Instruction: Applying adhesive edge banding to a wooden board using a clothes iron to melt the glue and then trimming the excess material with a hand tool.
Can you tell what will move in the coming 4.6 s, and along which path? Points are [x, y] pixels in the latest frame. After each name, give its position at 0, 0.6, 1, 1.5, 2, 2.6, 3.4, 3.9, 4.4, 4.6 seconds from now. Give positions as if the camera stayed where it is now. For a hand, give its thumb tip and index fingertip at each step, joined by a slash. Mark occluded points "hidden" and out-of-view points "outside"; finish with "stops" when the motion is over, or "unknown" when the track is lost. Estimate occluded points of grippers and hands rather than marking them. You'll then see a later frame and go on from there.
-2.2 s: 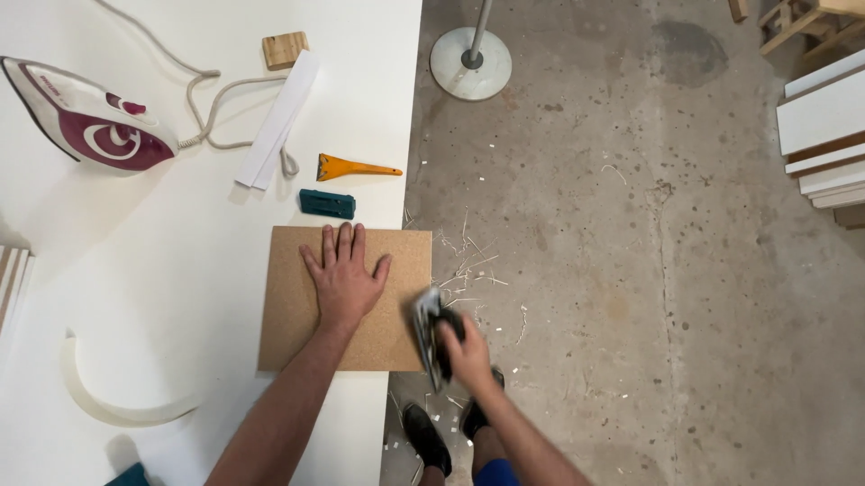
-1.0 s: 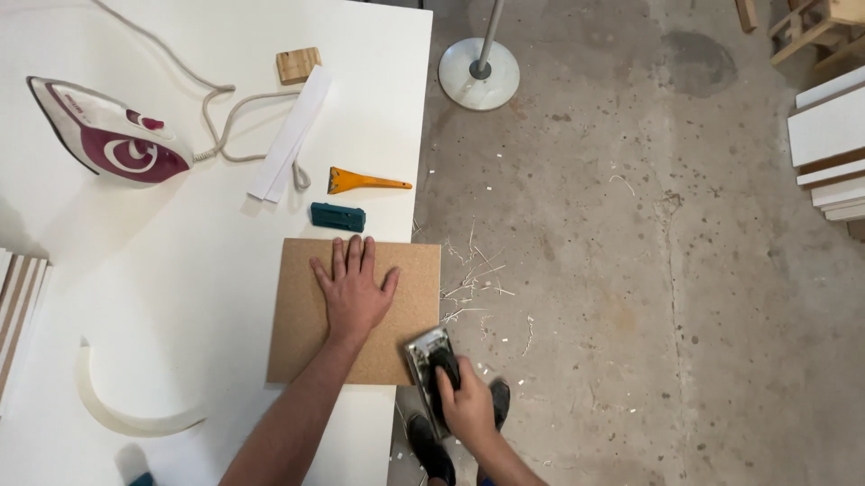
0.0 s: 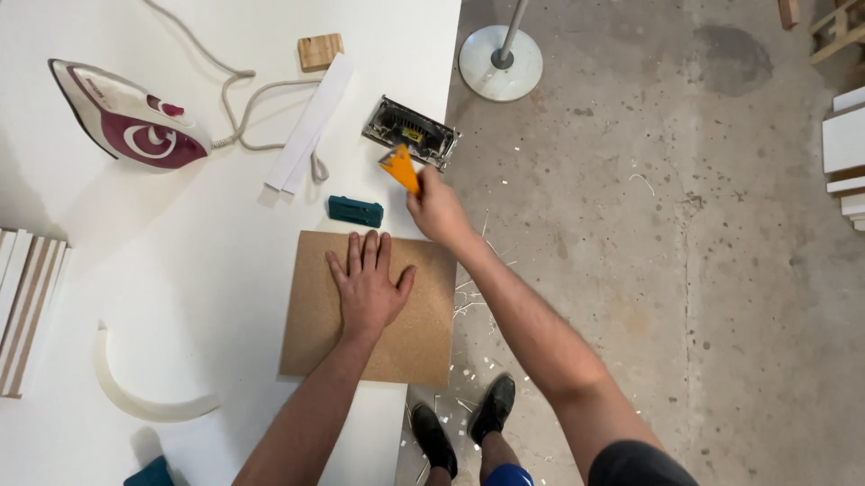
black hand sanding block: [411, 134] [411, 134] [411, 134] [411, 134] [411, 134] [411, 134] [424, 129] [454, 373] [446, 364] [448, 271]
orange scraper: [409, 181] [426, 437] [428, 428] [443, 383] [452, 309] [476, 213] [384, 178] stops
right hand: [411, 200]/[417, 189] [426, 428]/[412, 443] [427, 417]/[420, 425] [441, 370]/[435, 379] [451, 298]/[443, 304] [463, 217]/[470, 206] [432, 136]/[440, 126] [466, 360]/[467, 350] [451, 346]/[461, 350] [447, 259]/[461, 265]

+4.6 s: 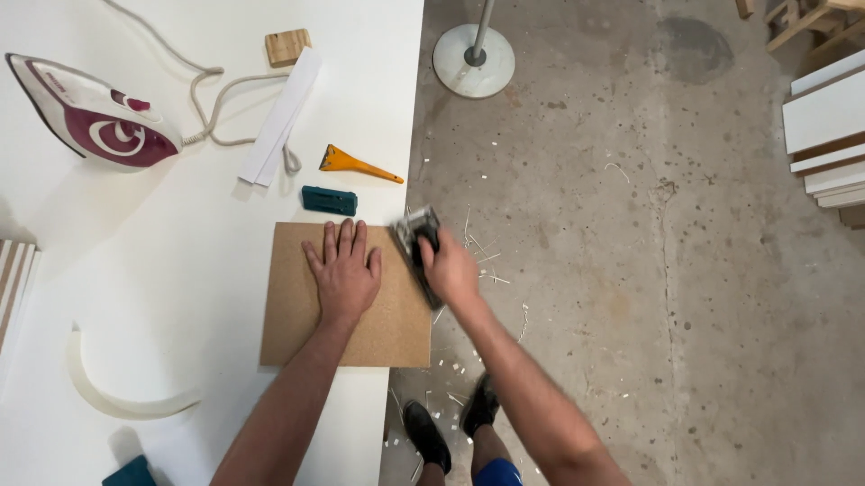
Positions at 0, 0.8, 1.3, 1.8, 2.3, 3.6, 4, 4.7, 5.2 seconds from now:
black hand sanding block: [423, 254] [425, 252] [427, 252] [433, 311] [433, 369] [418, 353] [407, 120] [389, 114] [389, 114]
right hand: [420, 241]/[435, 247] [419, 246]/[434, 251] [424, 245]/[437, 248] [440, 295]/[443, 298] [440, 342]/[441, 338] [413, 347]/[429, 338] [397, 100]/[417, 98] [429, 342]/[400, 292] [448, 204]/[453, 174]

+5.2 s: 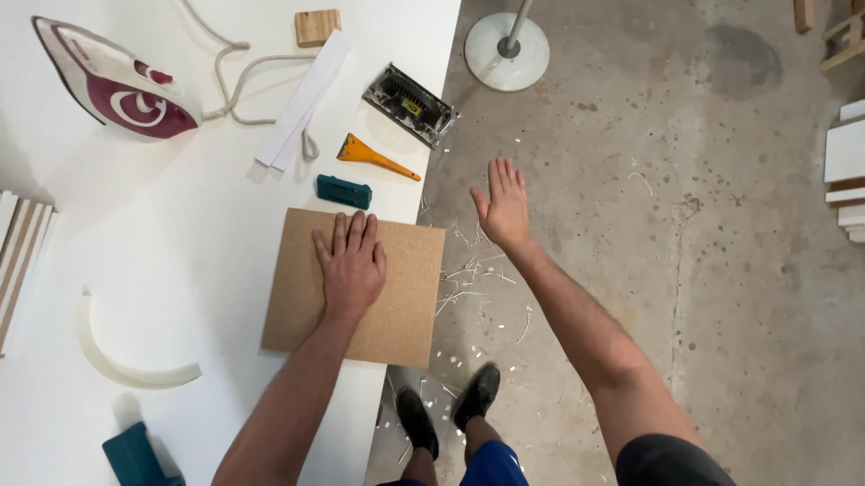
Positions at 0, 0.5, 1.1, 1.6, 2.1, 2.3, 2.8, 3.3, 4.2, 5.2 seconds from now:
square brown wooden board: [355, 286] [355, 286] [352, 290] [331, 324] [389, 338] [363, 329] [353, 311] [353, 299] stops
small teal edge trimmer: [343, 192] [343, 192] [343, 192] [343, 192] [343, 192] [343, 192] [343, 192] [341, 191] [436, 375] [478, 183]
left hand: [378, 250]/[374, 222] [378, 249]/[374, 221] [308, 256]/[276, 240] [104, 316]/[210, 252] [286, 379]/[288, 332] [282, 361]/[292, 339] [384, 277]/[371, 246] [405, 267]/[386, 239] [409, 263]/[386, 229] [408, 264]/[388, 230]
right hand: [460, 210]/[468, 178] [422, 335]/[406, 282] [431, 308]/[425, 300] [452, 340]/[458, 323] [476, 329]/[459, 318] [423, 319]/[423, 310] [420, 289]/[436, 283] [338, 195]/[339, 173] [438, 367]/[440, 346] [485, 178]/[497, 171]

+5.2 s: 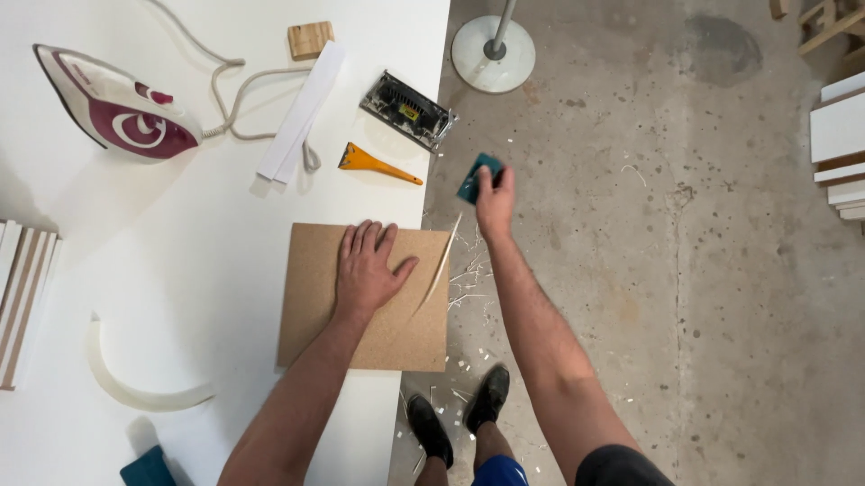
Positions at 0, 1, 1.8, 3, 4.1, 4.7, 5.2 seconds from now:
small teal edge trimmer: [480, 178] [454, 380] [454, 253] [483, 381] [454, 283] [358, 198] [346, 201]
right hand: [486, 173]/[498, 166] [455, 366]/[459, 343] [452, 241]/[459, 225] [502, 340]/[484, 352] [448, 269]/[457, 255] [356, 204]/[358, 183] [425, 102]/[440, 101]

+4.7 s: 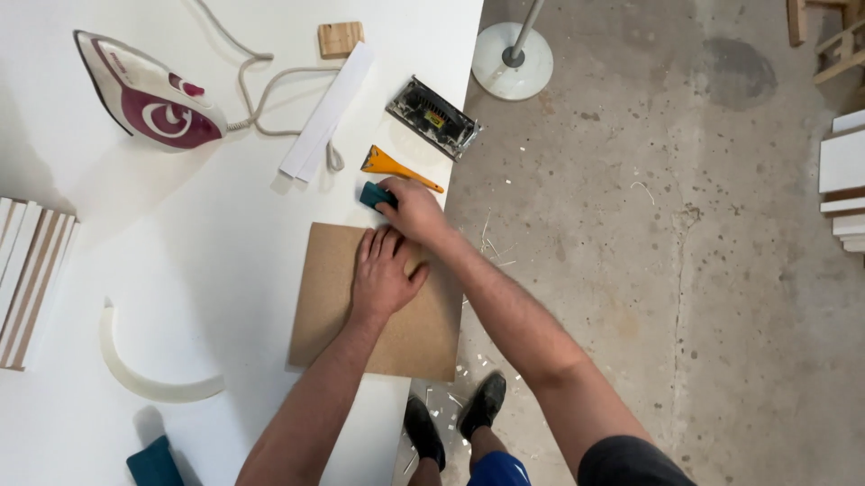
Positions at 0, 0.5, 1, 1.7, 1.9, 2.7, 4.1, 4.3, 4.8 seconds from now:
black hand sanding block: [434, 119] [448, 113] [461, 377] [469, 259] [454, 375] [460, 359] [458, 301] [463, 168] [425, 132]
left hand: [430, 267]/[414, 237] [429, 261]/[411, 229] [429, 259]/[414, 231] [423, 252]/[414, 231] [422, 250]/[413, 228] stops
right hand: [377, 204]/[381, 183] [455, 107]/[469, 107] [474, 361]/[478, 350] [475, 253]/[481, 261] [462, 354]/[470, 356] [467, 337]/[472, 339] [461, 291]/[473, 298] [464, 151]/[480, 155] [388, 159]/[401, 152]

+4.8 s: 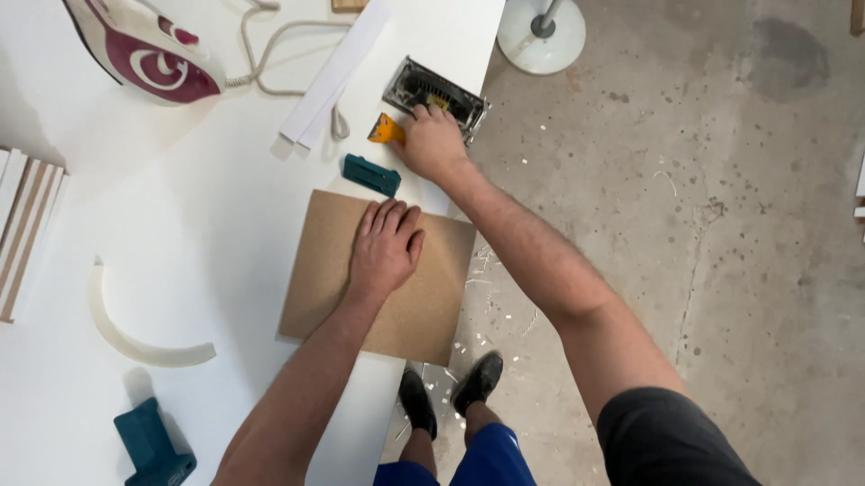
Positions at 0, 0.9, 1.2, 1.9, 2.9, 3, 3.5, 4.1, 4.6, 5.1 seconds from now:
black hand sanding block: [437, 101] [437, 101] [437, 101] [437, 101] [437, 101] [437, 101] [437, 101] [427, 102] [467, 353] [470, 265]
orange scraper: [401, 136] [427, 409] [431, 398] [465, 295] [537, 369] [540, 378] [518, 279] [380, 136] stops
left hand: [419, 231]/[415, 208] [419, 235]/[415, 213] [420, 236]/[415, 212] [424, 236]/[418, 213] [556, 284]/[538, 289] [563, 296]/[548, 267] [421, 254]/[401, 208] [422, 262]/[401, 207] [423, 253]/[405, 203] [422, 253]/[406, 206]
right hand: [394, 132]/[408, 124] [423, 403]/[412, 410] [430, 389]/[422, 393] [463, 283]/[455, 287] [531, 363]/[523, 361] [534, 372]/[528, 371] [505, 282]/[516, 269] [428, 102]/[436, 72] [488, 340]/[489, 333] [477, 266]/[482, 260]

